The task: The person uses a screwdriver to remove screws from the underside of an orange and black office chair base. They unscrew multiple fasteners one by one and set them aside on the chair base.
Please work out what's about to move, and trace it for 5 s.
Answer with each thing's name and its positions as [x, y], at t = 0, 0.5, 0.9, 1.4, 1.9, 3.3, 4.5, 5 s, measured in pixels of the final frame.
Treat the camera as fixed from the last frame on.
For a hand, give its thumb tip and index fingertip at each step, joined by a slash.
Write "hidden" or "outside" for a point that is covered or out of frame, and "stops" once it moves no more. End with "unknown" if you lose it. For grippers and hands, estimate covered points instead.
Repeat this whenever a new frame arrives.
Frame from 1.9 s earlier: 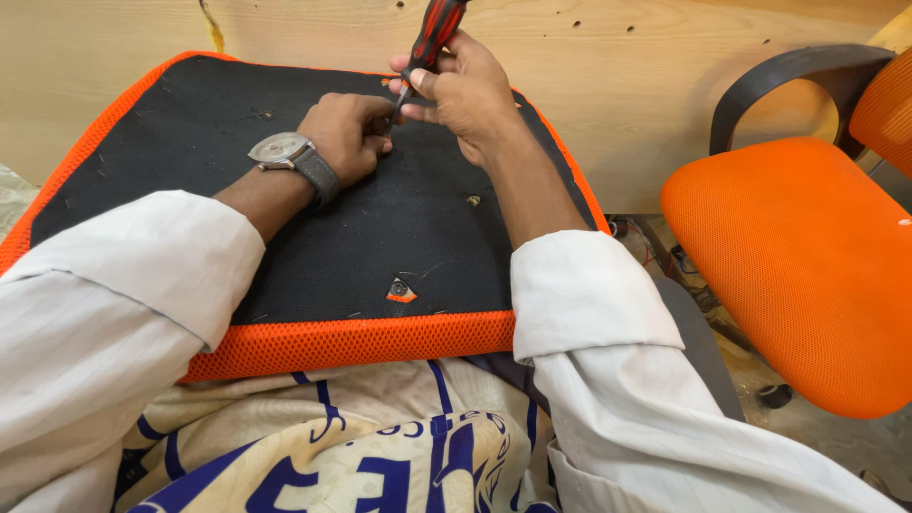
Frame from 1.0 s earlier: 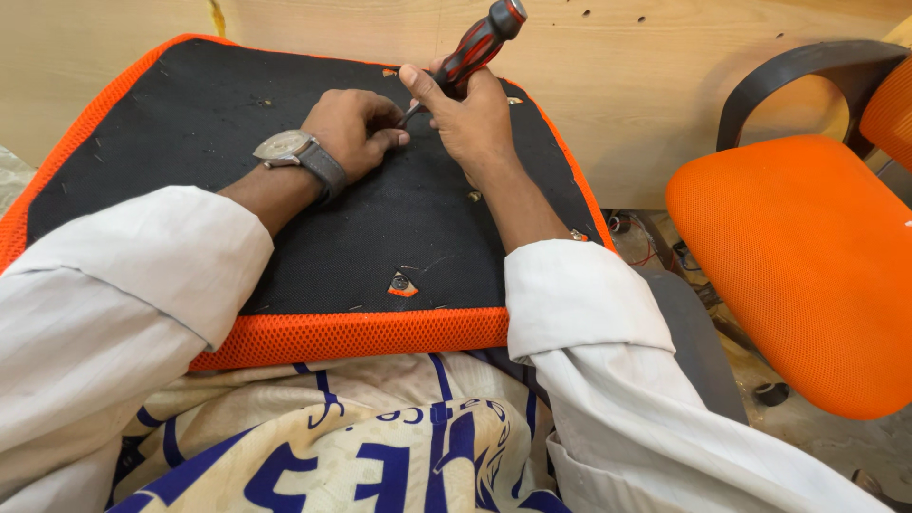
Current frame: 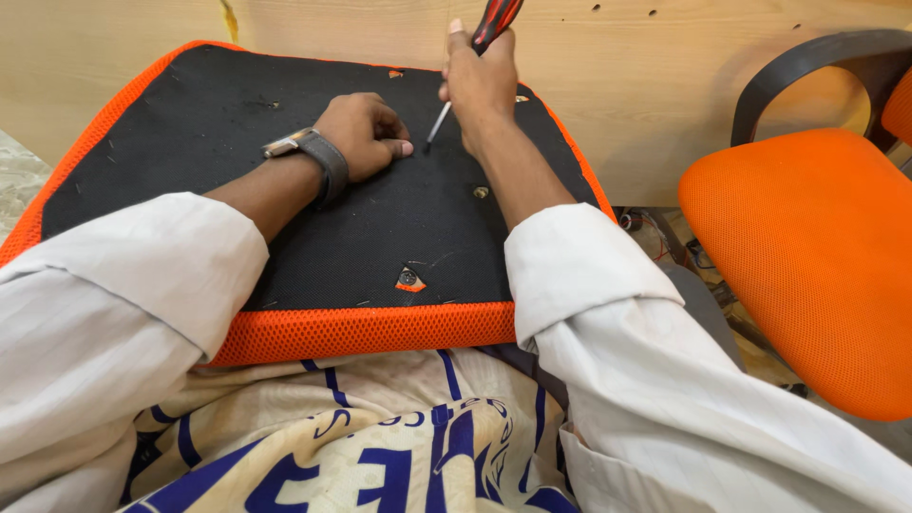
red and black screwdriver: [480, 43] [439, 105] [425, 103] [434, 105] [540, 108] [475, 61] [438, 51] [448, 64]
orange and black chair seat: [342, 208] [342, 208] [342, 208] [353, 227] stops
left hand: [408, 147]/[404, 137] [389, 161]/[386, 146] [406, 145]/[392, 142] [410, 155]/[393, 151] [416, 154]/[389, 166] [396, 171]/[398, 162] [421, 154]/[412, 142] [407, 175]/[391, 168]
right hand: [456, 23]/[467, 38] [434, 130]/[448, 102] [428, 130]/[438, 111] [436, 129]/[461, 150] [518, 130]/[544, 129] [444, 46]/[450, 72] [408, 57]/[423, 51] [403, 79]/[426, 83]

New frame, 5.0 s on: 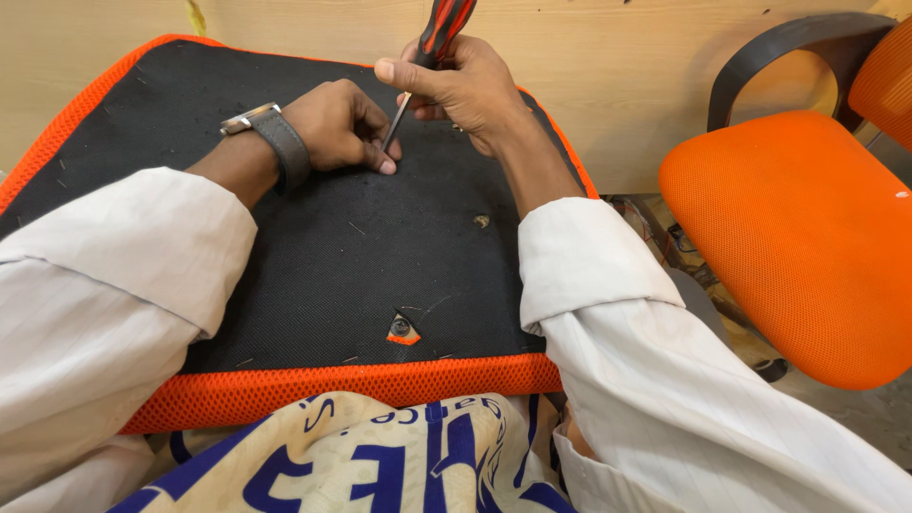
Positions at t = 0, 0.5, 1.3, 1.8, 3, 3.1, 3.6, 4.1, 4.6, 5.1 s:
red and black screwdriver: [426, 54] [439, 56] [434, 67] [391, 42] [391, 35] [397, 34] [412, 41] [394, 43] [390, 37] [402, 31]
orange and black chair seat: [329, 224] [329, 224] [340, 226] [348, 223] stops
left hand: [389, 169]/[372, 163] [402, 141]/[406, 128] [404, 138]/[408, 128] [394, 117]/[398, 108] [394, 114]/[401, 106] [394, 116]/[398, 104] [395, 129]/[405, 119] [390, 121]/[400, 117] [389, 123]/[397, 122] [391, 136]/[397, 130]
right hand: [381, 70]/[405, 74] [387, 84]/[419, 92] [547, 121]/[581, 134] [568, 123]/[602, 120] [387, 39]/[378, 35] [389, 40]/[385, 36] [366, 68]/[387, 81] [386, 59]/[386, 34] [391, 43]/[383, 21] [382, 61]/[382, 44]

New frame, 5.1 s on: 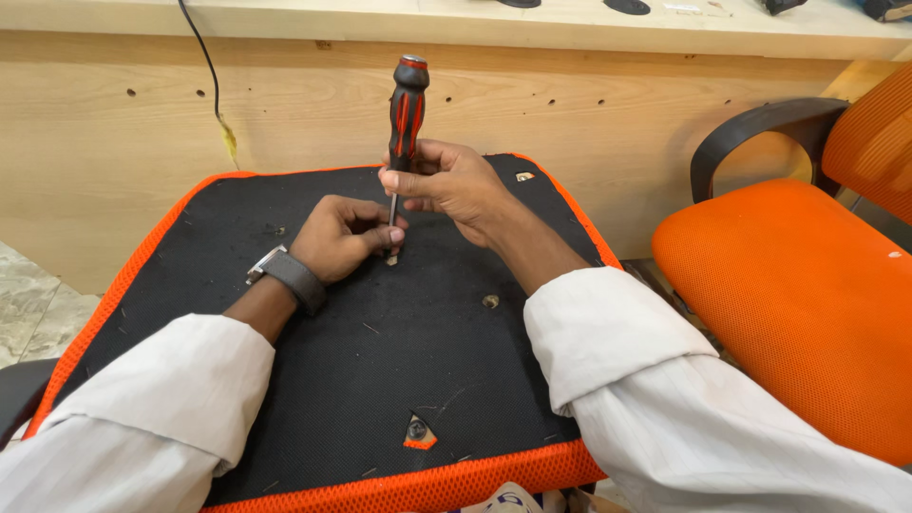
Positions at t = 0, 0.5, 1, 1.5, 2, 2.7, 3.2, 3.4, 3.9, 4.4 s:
red and black screwdriver: [402, 150] [403, 138] [399, 141] [403, 142] [414, 152] [421, 150] [425, 152] [425, 153] [415, 152] [424, 152]
right hand: [386, 177]/[386, 161] [382, 165]/[392, 139] [387, 164]/[394, 137] [384, 173]/[392, 147] [393, 187]/[408, 167] [391, 184]/[398, 175] [394, 184]/[414, 162] [414, 182]/[404, 148] [413, 177]/[400, 147] [396, 182]/[398, 158]

